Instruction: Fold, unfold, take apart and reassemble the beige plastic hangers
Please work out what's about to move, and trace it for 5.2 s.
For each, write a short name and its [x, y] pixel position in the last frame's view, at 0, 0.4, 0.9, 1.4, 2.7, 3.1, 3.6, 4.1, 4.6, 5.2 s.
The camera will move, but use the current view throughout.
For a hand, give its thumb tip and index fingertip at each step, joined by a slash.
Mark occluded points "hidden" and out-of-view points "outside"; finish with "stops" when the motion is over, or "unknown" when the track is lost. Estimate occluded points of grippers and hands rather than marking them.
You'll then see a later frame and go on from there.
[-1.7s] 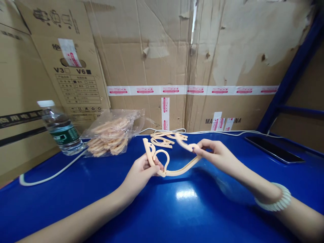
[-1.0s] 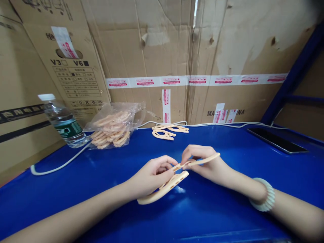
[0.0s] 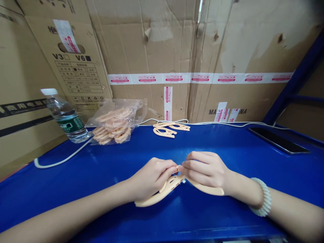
beige plastic hanger body: [161, 193] [158, 177] [158, 168] [157, 168] [161, 157] [161, 157] [161, 157] [161, 157] [166, 159] [170, 160]
beige hanger end clip: [205, 188] [206, 147] [205, 147] hidden hidden hidden [202, 149] [201, 141] stops
curved beige hanger arm: hidden hidden [169, 165] [169, 166] [211, 141] [189, 142] [193, 150] [192, 145] stops
beige hanger hook: hidden hidden [166, 167] [166, 168] [169, 151] [170, 152] [170, 151] [170, 152] [176, 154] [180, 156]
left hand: [176, 167]/[173, 183] [175, 156]/[174, 167] [163, 150]/[168, 143] [155, 143]/[164, 141] [163, 145]/[165, 152] [164, 146]/[166, 151] [165, 144]/[166, 151] [165, 144]/[167, 150] [175, 152]/[173, 150] [176, 158]/[178, 150]
right hand: [185, 171]/[186, 175] [194, 149]/[188, 155] [211, 153]/[200, 137] [189, 158]/[178, 147] [191, 158]/[187, 165] [193, 155]/[191, 159] [206, 161]/[206, 156] [195, 163]/[191, 156] [194, 163]/[182, 153] [189, 180]/[175, 171]

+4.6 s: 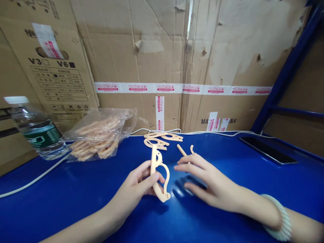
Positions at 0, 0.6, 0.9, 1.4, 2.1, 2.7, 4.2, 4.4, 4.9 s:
beige plastic hanger body: [155, 181] [159, 183] [155, 181] [155, 173] [169, 186] [172, 191] [154, 191] [153, 190] [161, 191]
beige hanger end clip: hidden [168, 166] [164, 162] [184, 178] [199, 207] [193, 207] [196, 153] [196, 153] [194, 158]
beige hanger hook: [167, 175] [171, 176] [173, 187] [174, 196] hidden hidden [170, 179] [169, 178] [176, 179]
left hand: [165, 173]/[164, 169] [167, 180]/[169, 169] [164, 176]/[166, 163] [161, 173]/[164, 168] [165, 187]/[170, 180] [171, 194]/[164, 193] [155, 162]/[155, 166] [155, 160]/[154, 165] [161, 163]/[159, 167]
right hand: [187, 184]/[174, 172] [182, 208]/[165, 197] [186, 198]/[172, 188] [190, 176]/[181, 162] [178, 187]/[177, 201] [175, 197]/[187, 213] [198, 155]/[188, 158] [200, 154]/[190, 158] [180, 216]/[171, 194]

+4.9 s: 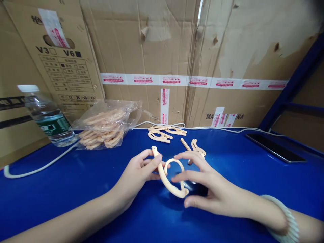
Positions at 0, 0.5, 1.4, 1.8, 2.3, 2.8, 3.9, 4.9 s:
beige plastic hanger body: [165, 179] [166, 175] [144, 170] [141, 165] [162, 158] [158, 158] [155, 155] [155, 155]
beige hanger hook: [180, 169] [183, 163] [186, 176] [190, 182] [180, 154] [179, 155] stops
left hand: [165, 154]/[164, 158] [160, 156]/[155, 144] [175, 196]/[174, 204] [171, 198]/[173, 208] [169, 182]/[174, 185] [172, 189]/[174, 183] [167, 202]/[162, 229] [175, 207]/[171, 232]
right hand: [183, 203]/[174, 182] [185, 195]/[184, 188] [180, 211]/[184, 198] [182, 204]/[185, 195] [185, 167]/[180, 167] [185, 172]/[178, 170] [190, 168]/[190, 172] [187, 215]/[184, 225]

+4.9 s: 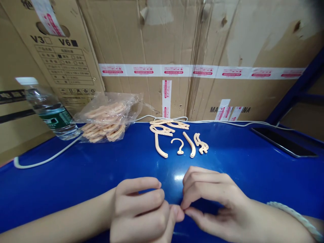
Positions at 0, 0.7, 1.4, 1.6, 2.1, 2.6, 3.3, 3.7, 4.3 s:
beige folding plastic hanger: [162, 130] [162, 130] [162, 130] [162, 130] [162, 130] [162, 130] [159, 128] [168, 122] [188, 172]
left hand: [177, 199]/[172, 223] [176, 207]/[169, 227] [180, 211]/[169, 220] [178, 210]/[170, 220] [179, 200]/[170, 212] [165, 166]/[166, 169] [159, 166]/[166, 164] [159, 167]/[167, 160] [164, 165]/[159, 180]
right hand: [188, 207]/[185, 216] [187, 208]/[191, 223] [190, 212]/[188, 214] [187, 214]/[188, 221] [189, 199]/[189, 212] [185, 170]/[187, 172] [162, 130]/[165, 130] [175, 119]/[174, 120] [191, 145]/[189, 152]

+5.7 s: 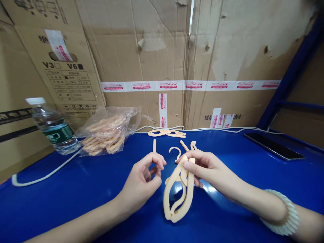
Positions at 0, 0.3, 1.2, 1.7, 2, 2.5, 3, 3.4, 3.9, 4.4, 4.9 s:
beige folding plastic hanger: [180, 190] [179, 191] [175, 189] [163, 168] [167, 179] [155, 204] [156, 218] [156, 217] [159, 190] [165, 185] [166, 188]
beige hanger end clip: hidden hidden hidden [195, 133] [197, 147] [196, 166] [204, 185] [222, 220] [201, 144] [202, 149] [201, 149]
curved beige hanger arm: [189, 196] [188, 199] [186, 194] [182, 166] hidden hidden hidden hidden [168, 192] [174, 185] [175, 185]
left hand: [160, 175]/[161, 172] [160, 175]/[161, 173] [176, 175]/[176, 173] [151, 150]/[152, 150] [166, 166]/[171, 166] [176, 180]/[177, 188] [175, 184]/[166, 203] [178, 181]/[172, 201] [168, 166]/[171, 163] [158, 156]/[168, 155] [167, 165]/[171, 156]
right hand: [181, 162]/[178, 166] [181, 165]/[178, 167] [181, 172]/[179, 167] [193, 145]/[199, 148] [184, 161]/[185, 158] [179, 177]/[179, 180] [189, 185]/[177, 192] [188, 191]/[179, 201] [202, 145]/[197, 138] [200, 147]/[197, 144] [201, 157]/[196, 157]

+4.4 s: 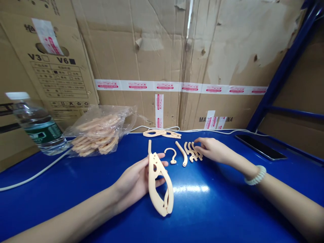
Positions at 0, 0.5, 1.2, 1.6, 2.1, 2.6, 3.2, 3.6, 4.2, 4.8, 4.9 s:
beige folding plastic hanger: [160, 186] [161, 189] [159, 179] [156, 171] [155, 171] [154, 172] [154, 172] [155, 173] [158, 175] [158, 173] [157, 171]
curved beige hanger arm: [169, 186] [171, 185] [166, 167] [186, 150] [199, 152] [182, 147] [180, 148] [184, 150] stops
left hand: [153, 157]/[164, 156] [163, 166]/[166, 157] [164, 166]/[164, 164] [162, 164]/[162, 160] [156, 160]/[159, 162] [157, 160]/[159, 161] [156, 160]/[159, 162] [161, 164]/[162, 161] [161, 168]/[169, 160] [160, 167]/[167, 161] [160, 166]/[166, 162]
right hand: [195, 148]/[192, 145] [196, 158]/[191, 158] [172, 197]/[171, 201] [174, 177]/[177, 180] [180, 176]/[181, 184] [183, 162]/[178, 166] [182, 165]/[180, 165] [182, 163]/[174, 157] [180, 187]/[168, 184] [179, 192]/[165, 187] [179, 191]/[165, 186]

